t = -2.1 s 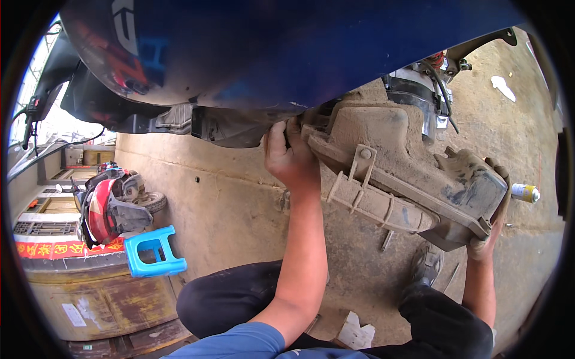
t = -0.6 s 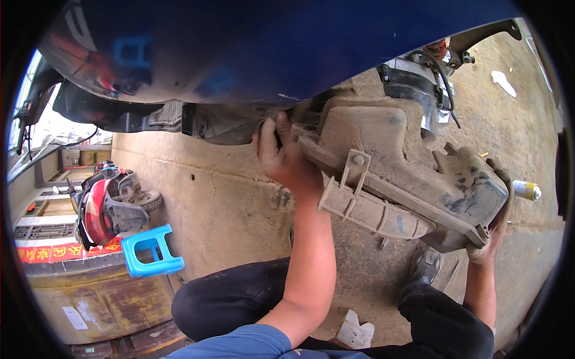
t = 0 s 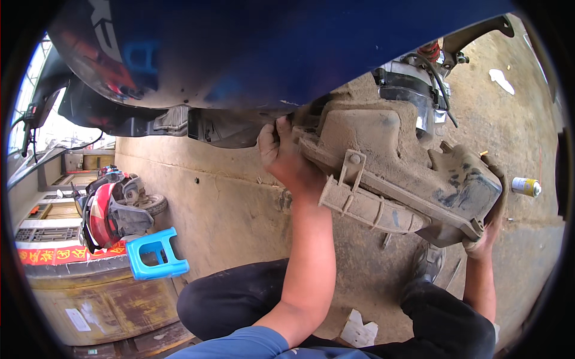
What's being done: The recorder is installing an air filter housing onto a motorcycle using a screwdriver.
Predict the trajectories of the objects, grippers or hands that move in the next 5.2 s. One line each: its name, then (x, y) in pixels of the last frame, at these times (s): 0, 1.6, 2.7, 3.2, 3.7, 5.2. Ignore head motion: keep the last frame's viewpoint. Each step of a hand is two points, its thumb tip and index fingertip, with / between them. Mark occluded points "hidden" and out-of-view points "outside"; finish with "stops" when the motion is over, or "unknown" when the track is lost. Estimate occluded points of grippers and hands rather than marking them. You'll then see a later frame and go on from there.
right hand: (462, 233)/(494, 161) (480, 234)/(499, 154) (471, 241)/(495, 154) (471, 237)/(497, 154) (483, 236)/(501, 156) (477, 227)/(501, 157)

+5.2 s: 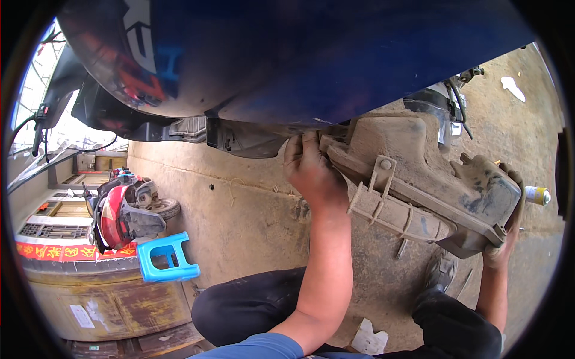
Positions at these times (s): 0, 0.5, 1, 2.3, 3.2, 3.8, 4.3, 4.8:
dusty plastic air filter housing: (420, 183) (424, 183) (448, 180) (465, 135) (455, 111) (459, 80) (456, 98) (424, 123)
left hand: (307, 129)/(313, 122) (332, 149)/(325, 138) (359, 159)/(330, 126) (312, 108)/(311, 93) (324, 109)/(311, 98) (321, 93)/(325, 77) (340, 106)/(341, 84) (382, 114)/(379, 86)
right hand: (490, 238)/(513, 167) (484, 254)/(506, 160) (490, 242)/(515, 151) (543, 154)/(520, 113) (535, 139)/(515, 101) (533, 106)/(509, 67) (544, 100)/(514, 67) (511, 126)/(502, 85)

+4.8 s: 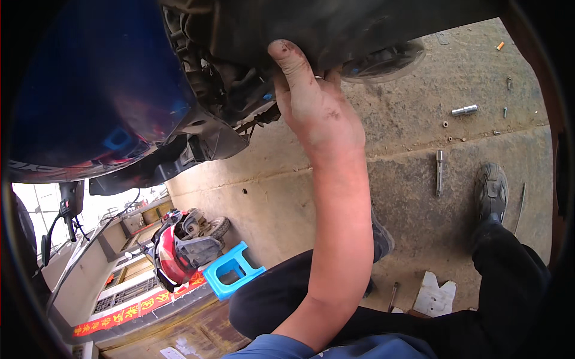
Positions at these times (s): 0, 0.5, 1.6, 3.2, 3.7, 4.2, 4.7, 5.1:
dusty plastic air filter housing: (337, 25) (266, 75) (320, 36) (297, 20) (315, 3) outside hidden outside
thin black rubber hose: (430, 4) (430, 4) (430, 4) (430, 4) (430, 4) (430, 4) outside outside
left hand: (274, 50)/(284, 23) (284, 70)/(296, 40) (286, 72)/(295, 66) (262, 98)/(228, 76) (262, 90)/(220, 80) (267, 87)/(220, 79) unknown

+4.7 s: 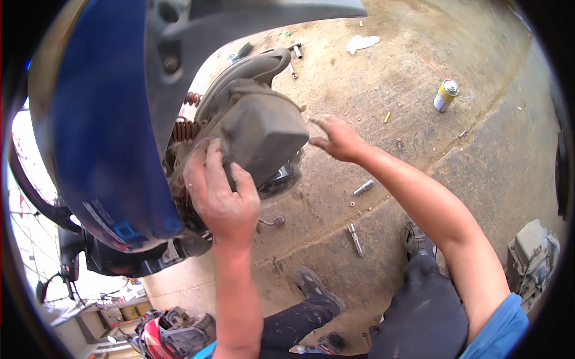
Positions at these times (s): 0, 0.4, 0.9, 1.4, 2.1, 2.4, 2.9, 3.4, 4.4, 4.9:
dusty plastic air filter housing: (254, 133) (255, 135) (249, 155) (254, 165) (255, 168) (257, 162) (257, 161) (257, 161) (256, 163) (266, 128)
thin black rubber hose: (300, 127) (295, 117) (275, 111) (283, 119) (284, 94) (293, 104) (284, 113) (282, 114) (282, 121) (280, 119)
left hand: (230, 173)/(218, 148) (213, 181)/(204, 147) (196, 196)/(190, 178) (196, 201)/(191, 184) (194, 201)/(191, 186) (195, 198)/(189, 180) (194, 198)/(191, 179) (197, 199)/(192, 180) (197, 196)/(191, 179) (256, 165)/(217, 123)
right hand: (310, 138)/(313, 118) (305, 124)/(304, 126) (280, 97)/(281, 101) (290, 109)/(284, 115) (280, 92)/(271, 89) (298, 101)/(294, 98) (290, 109)/(283, 104) (287, 109)/(282, 106) (285, 116)/(280, 115) (285, 112)/(280, 109)

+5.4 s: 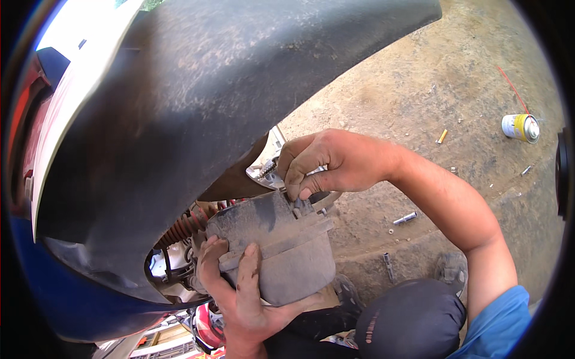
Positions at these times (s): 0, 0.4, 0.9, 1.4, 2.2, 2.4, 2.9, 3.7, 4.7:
thin black rubber hose: (295, 206) (294, 207) (288, 187) (283, 192) (286, 193) (284, 194) (285, 193) (286, 194) (288, 197)
left hand: (320, 295)/(252, 245) (322, 297)/(249, 246) (320, 286)/(242, 238) (322, 288)/(245, 244) (319, 285)/(246, 244) (320, 285)/(248, 243) (321, 285)/(250, 242) (320, 287)/(249, 247) unknown
right hand: (304, 202)/(295, 197) (299, 204)/(296, 198) (302, 194)/(302, 188) (288, 189)/(287, 183) (295, 196)/(295, 187) (293, 187)/(292, 183) (295, 186)/(288, 187) (296, 192)/(291, 188) (294, 194)/(291, 189)

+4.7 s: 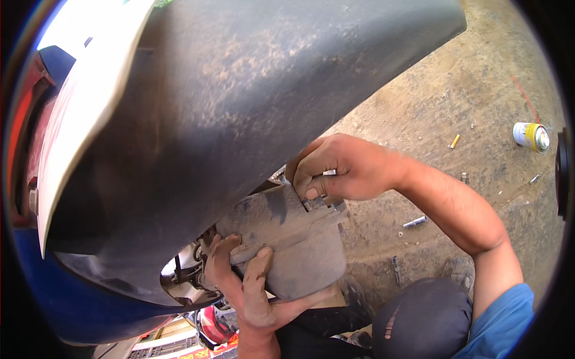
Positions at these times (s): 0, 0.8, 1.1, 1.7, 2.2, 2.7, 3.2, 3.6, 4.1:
dusty plastic air filter housing: hidden (285, 243) (286, 243) (286, 245) (284, 243) (271, 241) (276, 227) (294, 203) (281, 237)
thin black rubber hose: (304, 201) (306, 204) (307, 192) (307, 203) (308, 204) (310, 181) hidden hidden hidden
right hand: (310, 198)/(306, 193) (312, 204)/(304, 199) (318, 197)/(306, 193) (308, 199)/(299, 195) (309, 206)/(299, 196) (328, 186)/(308, 141) (308, 256)/(318, 193) (304, 232)/(331, 173) (305, 234)/(313, 170)

